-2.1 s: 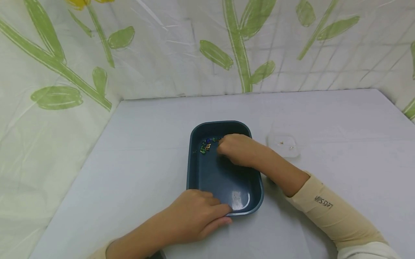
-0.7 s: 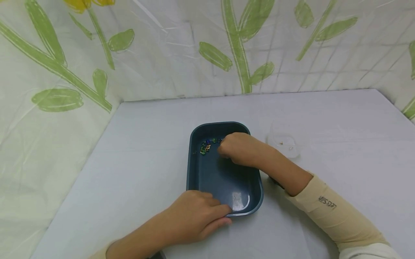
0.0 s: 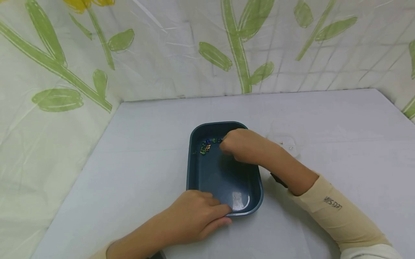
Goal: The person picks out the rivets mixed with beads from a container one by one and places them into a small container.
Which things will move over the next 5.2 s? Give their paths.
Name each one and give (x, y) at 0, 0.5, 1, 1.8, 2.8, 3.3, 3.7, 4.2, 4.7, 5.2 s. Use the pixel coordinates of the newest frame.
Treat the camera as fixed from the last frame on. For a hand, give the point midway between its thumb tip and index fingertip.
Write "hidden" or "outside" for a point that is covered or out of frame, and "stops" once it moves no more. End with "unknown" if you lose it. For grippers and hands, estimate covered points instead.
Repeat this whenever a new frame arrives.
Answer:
small gold rivet: hidden hidden hidden hidden (263, 121) (278, 117) (293, 109) (280, 136) stops
right hand: (228, 154) (233, 150) (239, 144) (252, 134) (263, 122) (278, 117) (293, 111) (295, 104) (283, 109) (253, 122)

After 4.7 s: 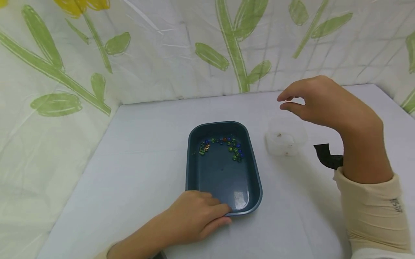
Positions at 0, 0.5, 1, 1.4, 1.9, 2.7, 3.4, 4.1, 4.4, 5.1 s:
right hand: (279, 107) (250, 121) (211, 146) (207, 151) (208, 152) (215, 153) (216, 156) (218, 158) (218, 158) (221, 156)

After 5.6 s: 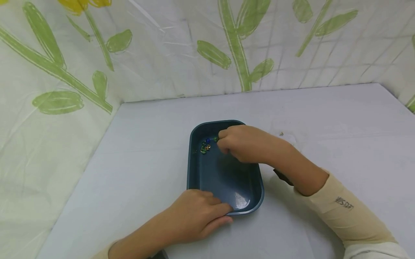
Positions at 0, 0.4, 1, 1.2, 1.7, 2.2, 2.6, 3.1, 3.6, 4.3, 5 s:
small gold rivet: hidden hidden hidden hidden hidden hidden (273, 119) (288, 108) (300, 102) hidden hidden
right hand: (228, 150) (233, 147) (238, 143) (241, 141) (249, 134) (258, 128) (271, 121) (284, 112) (298, 104) (295, 102) (270, 115)

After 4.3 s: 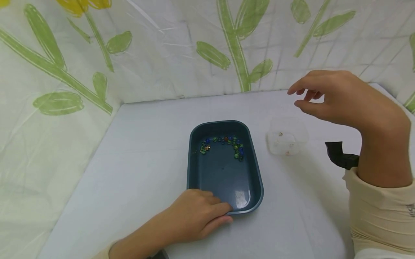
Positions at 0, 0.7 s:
right hand: (293, 102) (269, 114)

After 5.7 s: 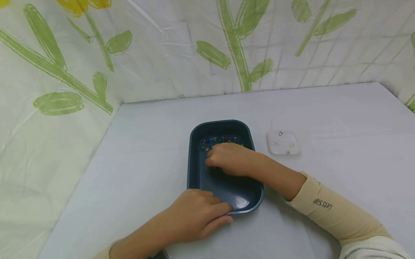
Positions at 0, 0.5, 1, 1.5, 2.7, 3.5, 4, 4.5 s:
right hand: (211, 166) (213, 164) (212, 163) (214, 159) (220, 151) (231, 145) (235, 140) (246, 132)

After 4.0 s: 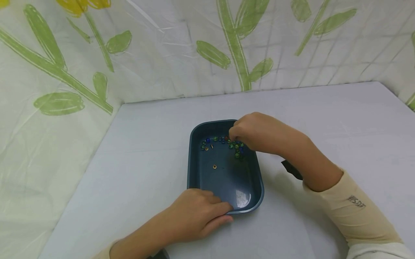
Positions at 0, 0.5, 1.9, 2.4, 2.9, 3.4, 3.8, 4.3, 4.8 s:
small gold rivet: hidden (247, 130) (286, 118) hidden hidden hidden hidden hidden hidden
right hand: (235, 140) (246, 132) (285, 119) (289, 116) (277, 121) (260, 128) (239, 141) (221, 161) (217, 170)

